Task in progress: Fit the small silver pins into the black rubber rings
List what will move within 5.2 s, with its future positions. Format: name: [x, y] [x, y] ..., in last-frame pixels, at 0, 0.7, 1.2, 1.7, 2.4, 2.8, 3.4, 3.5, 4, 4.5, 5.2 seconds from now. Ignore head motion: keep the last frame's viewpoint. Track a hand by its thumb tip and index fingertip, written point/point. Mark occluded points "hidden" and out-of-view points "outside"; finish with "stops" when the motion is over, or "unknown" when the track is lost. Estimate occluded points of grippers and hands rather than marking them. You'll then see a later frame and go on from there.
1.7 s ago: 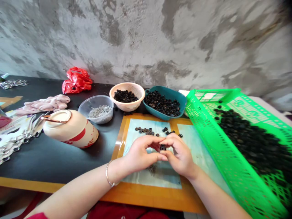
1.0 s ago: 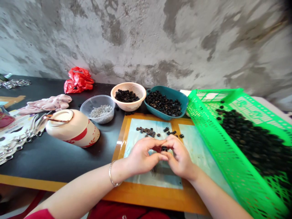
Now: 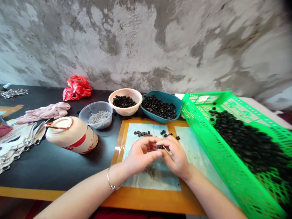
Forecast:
black rubber ring: [160, 147] [162, 148] [163, 149] [158, 144] [161, 148] [162, 150] [177, 141] [179, 140] [183, 135] [182, 133] [158, 144]
left hand: [162, 153]/[162, 143] [160, 147]/[162, 153] [161, 147]/[164, 153] [159, 145]/[157, 145] [161, 152]/[162, 145] [161, 155]/[164, 147] [155, 146]/[158, 143] [153, 142]/[156, 140] [149, 134]/[150, 134] [149, 134]/[150, 134] [159, 146]/[159, 143]
right hand: [159, 150]/[157, 145] [159, 151]/[157, 146] [162, 152]/[158, 147] [161, 148]/[157, 138] [162, 149]/[162, 156] [163, 155]/[158, 155] [179, 140]/[172, 147] [182, 139]/[174, 144] [185, 133]/[178, 140] [185, 128]/[177, 138] [160, 138]/[158, 152]

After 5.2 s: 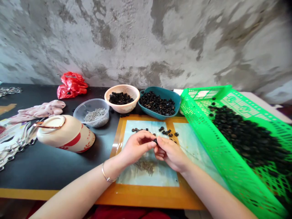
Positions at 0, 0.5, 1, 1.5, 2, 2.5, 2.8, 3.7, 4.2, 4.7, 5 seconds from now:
black rubber ring: [156, 141] [155, 141] [156, 146] [154, 139] [157, 147] [158, 147] [158, 146] [158, 143] [154, 142] [156, 145] [155, 146]
left hand: [157, 143]/[156, 140] [155, 140]/[156, 144] [156, 145]/[154, 148] [153, 137]/[154, 140] [163, 156]/[161, 140] [165, 153]/[158, 145] [161, 149]/[159, 149] [158, 145]/[158, 148] [157, 145]/[159, 140] [157, 148]/[159, 141] [156, 148]/[158, 143]
right hand: [158, 136]/[156, 149] [158, 139]/[154, 138] [157, 145]/[155, 144] [153, 143]/[152, 135] [157, 150]/[154, 146] [158, 150]/[154, 144] [159, 148]/[154, 141] [159, 148]/[153, 137] [156, 141]/[156, 148] [157, 143]/[156, 147] [158, 146]/[154, 147]

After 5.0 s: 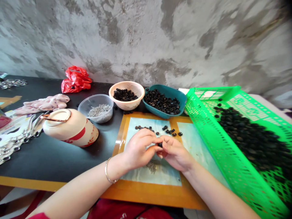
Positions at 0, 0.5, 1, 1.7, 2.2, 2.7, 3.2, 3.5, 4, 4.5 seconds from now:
left hand: [161, 147]/[163, 141] [161, 147]/[163, 143] [162, 147]/[161, 139] [165, 152]/[159, 143] [164, 153]/[159, 144] [162, 147]/[163, 138] [156, 142]/[163, 137] [158, 142]/[163, 137] [160, 144]/[162, 140] [162, 146]/[165, 145]
right hand: [163, 144]/[158, 145] [162, 146]/[160, 149] [163, 139]/[161, 149] [161, 141]/[162, 152] [160, 143]/[161, 155] [162, 140]/[161, 150] [161, 140]/[159, 140] [161, 141]/[162, 141] [161, 142]/[163, 142] [163, 144]/[165, 144]

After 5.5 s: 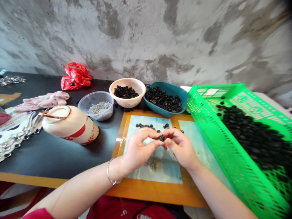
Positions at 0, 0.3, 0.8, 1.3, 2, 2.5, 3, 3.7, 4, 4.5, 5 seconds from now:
black rubber ring: [162, 138] [163, 141] [160, 142] [161, 142] [161, 142] [204, 117] hidden hidden hidden hidden hidden
small dark disc: hidden hidden hidden hidden hidden hidden hidden [152, 133] [155, 137] [157, 140] hidden
left hand: [163, 143]/[162, 138] [164, 144]/[164, 137] [161, 143]/[164, 140] [163, 143]/[165, 139] [161, 143]/[165, 139] [147, 124]/[149, 119] [148, 134]/[147, 133] [153, 136]/[156, 133] [158, 141]/[158, 135] [158, 142]/[158, 142] [160, 139]/[156, 134]
right hand: [165, 139]/[163, 137] [164, 138]/[165, 143] [164, 139]/[163, 148] [165, 138]/[162, 146] [164, 140]/[160, 145] [219, 118]/[204, 117] [160, 143]/[159, 143] [159, 148]/[159, 151] [162, 139]/[159, 138] [161, 140]/[160, 137] [166, 141]/[164, 136]

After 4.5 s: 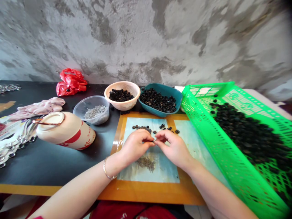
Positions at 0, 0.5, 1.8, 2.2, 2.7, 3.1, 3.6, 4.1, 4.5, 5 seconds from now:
black rubber ring: [171, 138] [171, 138] [172, 136] [172, 135] [172, 134] [172, 133] [162, 134] [157, 137] stops
black rubber ring: hidden [162, 143] [153, 146] stops
left hand: [154, 143]/[154, 143] [155, 140]/[152, 135] [155, 138]/[153, 134] [156, 138]/[152, 134] [156, 137]/[151, 134] [154, 136]/[151, 134] [155, 136]/[151, 132] [156, 138]/[153, 135] stops
right hand: [157, 141]/[155, 137] [162, 142]/[160, 137] [170, 138]/[169, 137] [169, 136]/[169, 137] [171, 135]/[174, 140] [170, 136]/[168, 134] [162, 137]/[160, 130] [157, 140]/[156, 135] [159, 141]/[158, 137] [157, 142]/[158, 140]

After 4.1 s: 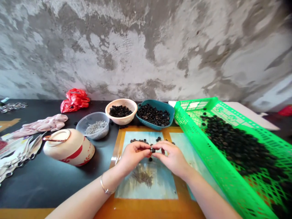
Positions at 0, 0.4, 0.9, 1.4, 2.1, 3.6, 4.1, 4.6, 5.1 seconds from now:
black rubber ring: [153, 150] [154, 151] [153, 152] [152, 153] [153, 156] [156, 159] [155, 155] hidden hidden
left hand: [152, 151]/[150, 148] [152, 152]/[151, 149] [152, 152]/[151, 149] [152, 149]/[152, 151] [152, 154]/[152, 151] [161, 168]/[160, 157] [159, 163]/[157, 150] [141, 141]/[142, 138] [146, 148]/[148, 148]
right hand: [153, 153]/[152, 148] [155, 153]/[154, 150] [153, 155]/[153, 152] [152, 156]/[152, 152] [153, 158]/[152, 150] [154, 163]/[158, 164] [153, 158]/[152, 154] [205, 127]/[191, 126] [168, 145]/[166, 146]

